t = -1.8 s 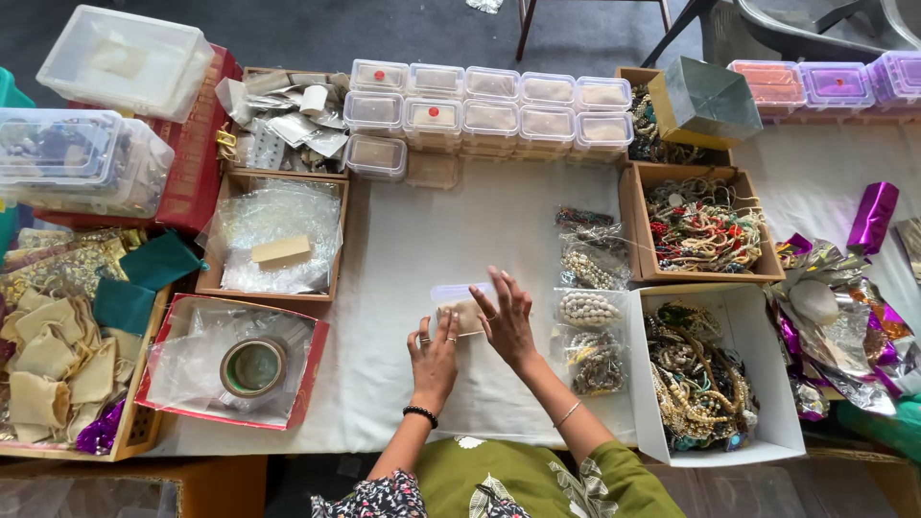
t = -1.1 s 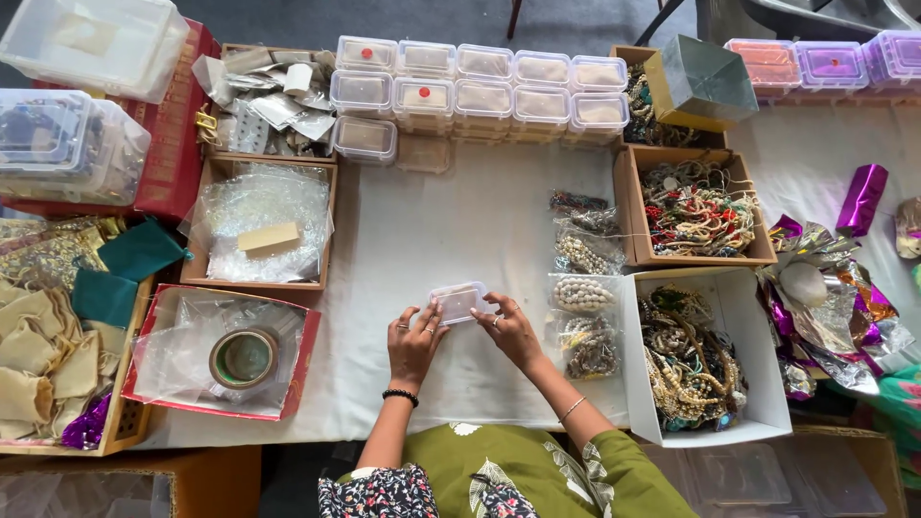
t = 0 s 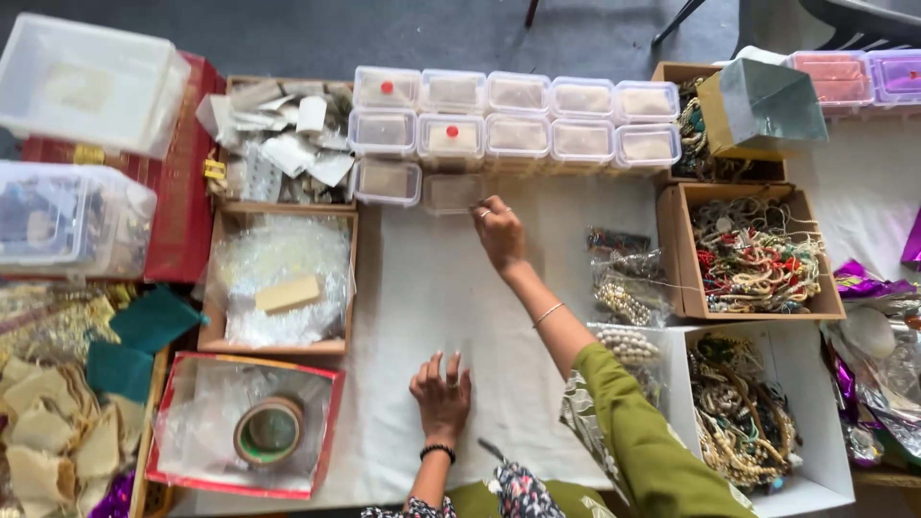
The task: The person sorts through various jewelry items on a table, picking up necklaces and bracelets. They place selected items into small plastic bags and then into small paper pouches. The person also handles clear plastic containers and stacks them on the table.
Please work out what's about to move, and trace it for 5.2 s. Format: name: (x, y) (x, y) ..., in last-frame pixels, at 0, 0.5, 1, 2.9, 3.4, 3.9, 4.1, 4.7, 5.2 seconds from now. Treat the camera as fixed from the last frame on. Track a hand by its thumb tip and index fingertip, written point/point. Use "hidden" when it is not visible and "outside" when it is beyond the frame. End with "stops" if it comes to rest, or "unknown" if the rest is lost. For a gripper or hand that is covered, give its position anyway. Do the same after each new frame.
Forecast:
white bead necklace: hidden hidden hidden hidden hidden hidden (730, 230) (741, 240) (742, 303)
right hand: (476, 212)/(474, 213) (486, 307)/(488, 278) (747, 377)/(738, 369) (726, 283)/(743, 258) (742, 248)/(744, 246) (720, 234)/(729, 220) (712, 237)/(722, 211) (747, 231)/(757, 226) (785, 268)/(758, 263)

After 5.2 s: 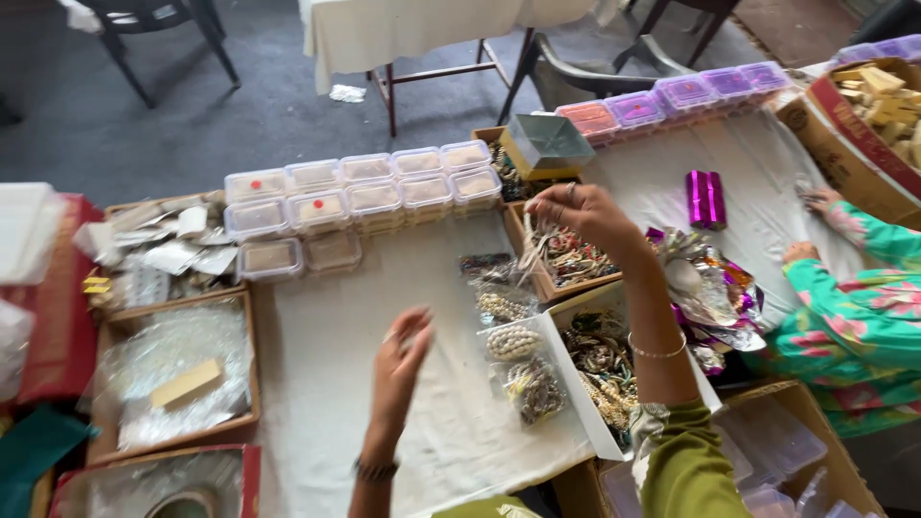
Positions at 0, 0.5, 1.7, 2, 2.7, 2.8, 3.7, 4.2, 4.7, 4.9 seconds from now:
white bead necklace: (530, 242) (456, 326) (441, 363) (420, 348) (411, 364) (411, 366) (430, 375) (425, 370) (441, 375) (430, 381)
dark gray bead strand: (521, 269) (459, 352) (437, 376) (437, 356) (460, 336) stops
left hand: (427, 333)/(425, 311) (452, 321)/(447, 312) (420, 349)/(448, 371) (417, 351)/(424, 338) (411, 377)/(404, 371) (405, 375)/(405, 373) (424, 384)/(420, 381) (410, 368)/(419, 364) (426, 364)/(443, 374) (430, 371)/(437, 374)
right hand: (540, 207)/(530, 212) (462, 304)/(457, 318) (452, 346)/(450, 337) (441, 365)/(439, 352) (423, 375)/(422, 362) (424, 377)/(423, 357) (442, 384)/(437, 363) (445, 371)/(439, 363) (451, 367)/(438, 348) (438, 382)/(423, 367)

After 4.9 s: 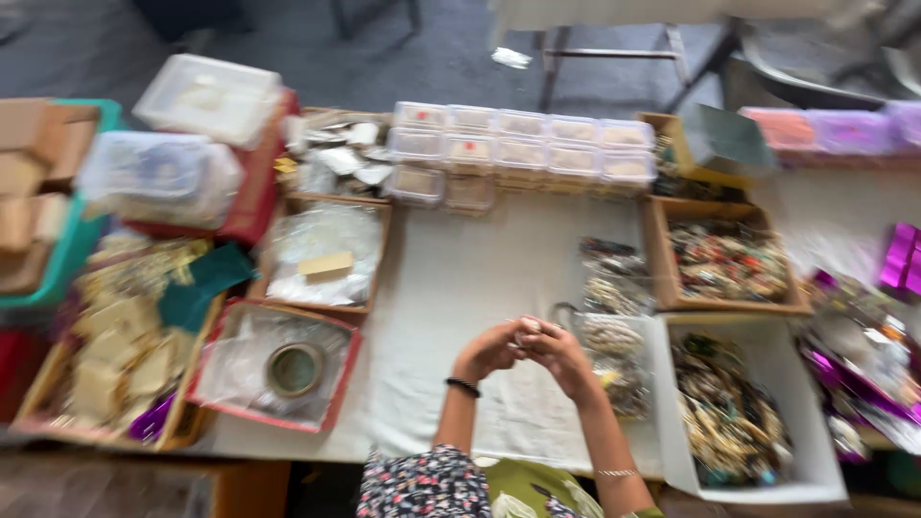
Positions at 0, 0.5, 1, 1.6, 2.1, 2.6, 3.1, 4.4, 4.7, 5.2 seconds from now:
white bead necklace: (524, 334) (539, 317) (544, 326) (536, 344) (530, 339) (529, 338) (526, 340) (521, 331) stops
small clear plastic bag: hidden hidden hidden hidden hidden (262, 313) (298, 304) (504, 320) (506, 322) (510, 331)
left hand: (528, 324)/(532, 330) (440, 298)/(436, 291) (283, 329)/(285, 317) (292, 288)/(289, 288) (262, 299)/(259, 295) (291, 316)/(293, 317) (307, 307)/(302, 303) (513, 322)/(508, 319) (509, 325)/(506, 323) (513, 334)/(506, 330)
right hand: (531, 337)/(521, 321) (542, 322)/(546, 305) (548, 322)/(547, 311) (535, 337)/(530, 331) (531, 334)/(526, 329) (528, 334)/(523, 328) (524, 336)/(518, 328) (514, 337)/(516, 334) stops

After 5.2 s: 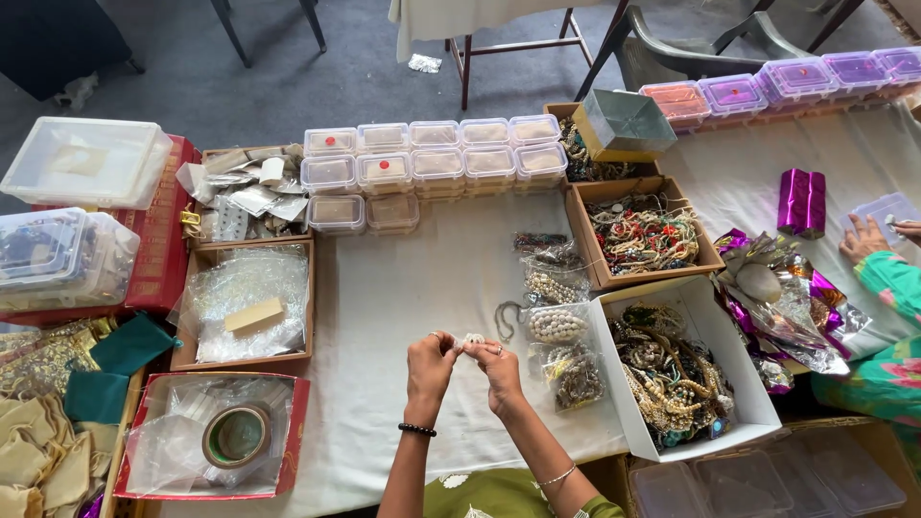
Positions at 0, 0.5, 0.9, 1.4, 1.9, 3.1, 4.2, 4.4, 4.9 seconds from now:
white bead necklace: (473, 340) (471, 327) (472, 330) (479, 325) (490, 300) (463, 284) (457, 297) stops
small clear plastic bag: (458, 342) (455, 330) (455, 330) (466, 332) (470, 301) (456, 300) stops
left hand: (460, 345)/(452, 343) (452, 330)/(451, 329) (459, 339)/(454, 334) (466, 335)/(464, 332) (473, 332)/(482, 287) (480, 307)/(452, 275) stops
right hand: (468, 347)/(467, 348) (463, 337)/(462, 336) (465, 339)/(470, 331) (471, 333)/(476, 327) (477, 308)/(482, 306) (465, 291)/(461, 271) (468, 285)/(460, 281) (470, 286)/(462, 277) (484, 301)/(458, 295)

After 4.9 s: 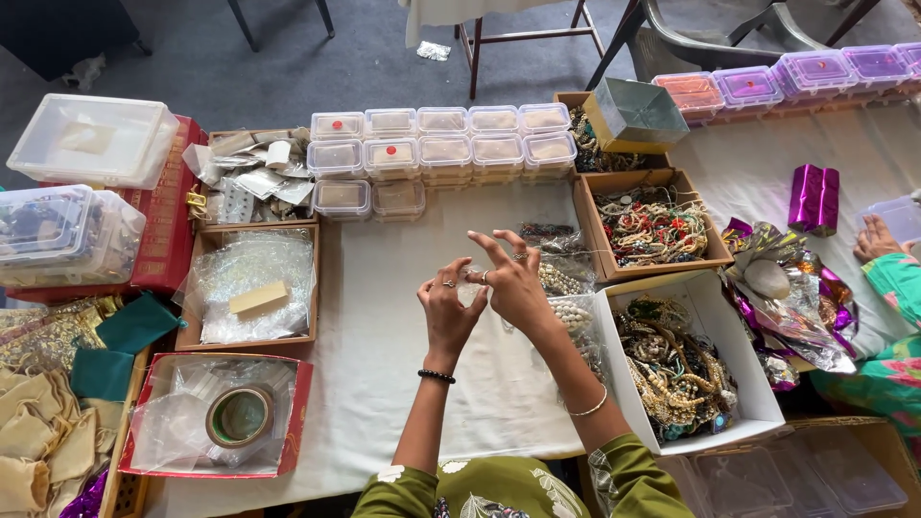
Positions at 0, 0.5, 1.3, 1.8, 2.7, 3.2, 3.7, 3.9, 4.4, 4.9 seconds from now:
white bead necklace: (469, 286) (465, 291) (465, 287) (478, 296) (485, 299) (478, 302) (478, 305) (483, 306) (505, 284) (500, 282)
small clear plastic bag: (468, 288) (465, 288) (465, 281) (474, 287) (480, 290) (479, 295) (479, 300) (483, 302) (502, 278) (497, 277)
left hand: (485, 289)/(466, 260) (484, 289)/(464, 259) (481, 283)/(459, 262) (466, 281)/(465, 270) (472, 282)/(480, 281) (485, 305)/(475, 277) (480, 305)/(474, 285) (474, 303)/(470, 289) (337, 314)/(337, 307) (120, 421)/(98, 420)
right hand: (492, 287)/(467, 280) (499, 286)/(474, 280) (476, 301)/(471, 269) (485, 272)/(480, 271) (486, 274)/(483, 275) (493, 281)/(493, 272) (491, 301)/(495, 289) (492, 303)/(493, 292) (516, 278)/(519, 267) (512, 276)/(517, 272)

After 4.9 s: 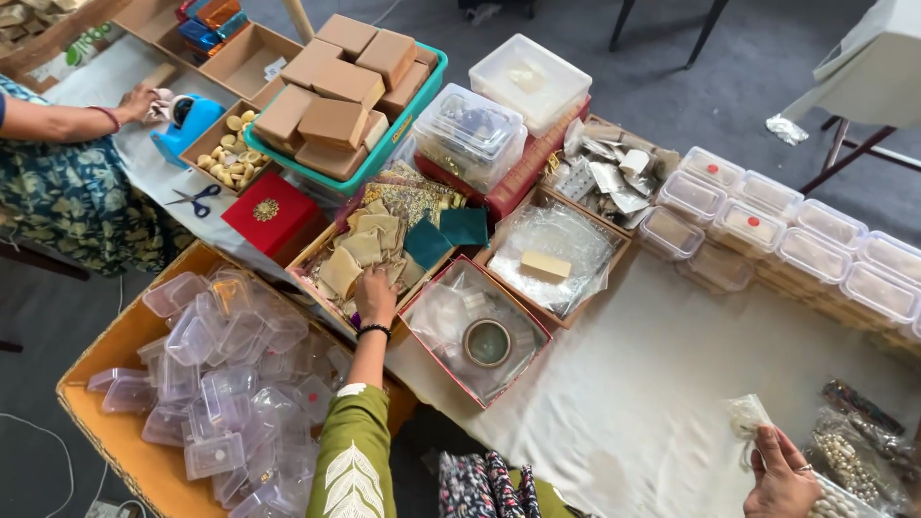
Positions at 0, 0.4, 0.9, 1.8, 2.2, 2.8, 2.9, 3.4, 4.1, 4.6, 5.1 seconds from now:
white bead necklace: (745, 423) (748, 420) (724, 434) (634, 404) hidden hidden hidden hidden hidden hidden hidden
small clear plastic bag: (747, 416) (749, 413) (725, 427) (636, 402) hidden hidden hidden hidden hidden hidden hidden
beige drawstring pouch: (370, 273) (376, 268) (616, 373) (613, 361) (641, 372) (680, 422) (688, 422) (659, 415) (667, 402) stops
left hand: (396, 282)/(386, 271) (387, 265)/(384, 265) (585, 332)/(590, 336) (635, 385)/(632, 381) (670, 406)/(670, 400) (683, 410)/(682, 394) (678, 414)/(682, 391) (599, 436)/(613, 418) (649, 430)/(650, 427) (638, 438)/(653, 431) (641, 422)/(650, 416)
right hand: (768, 431)/(774, 430) (769, 428)/(777, 428) (746, 442)/(749, 438) (653, 400)/(649, 399) (663, 404)/(679, 392) (694, 424)/(702, 407) (705, 420)/(709, 407) (698, 494)/(694, 472) (668, 439)/(667, 437) (671, 453)/(672, 434) (677, 441)/(675, 431)

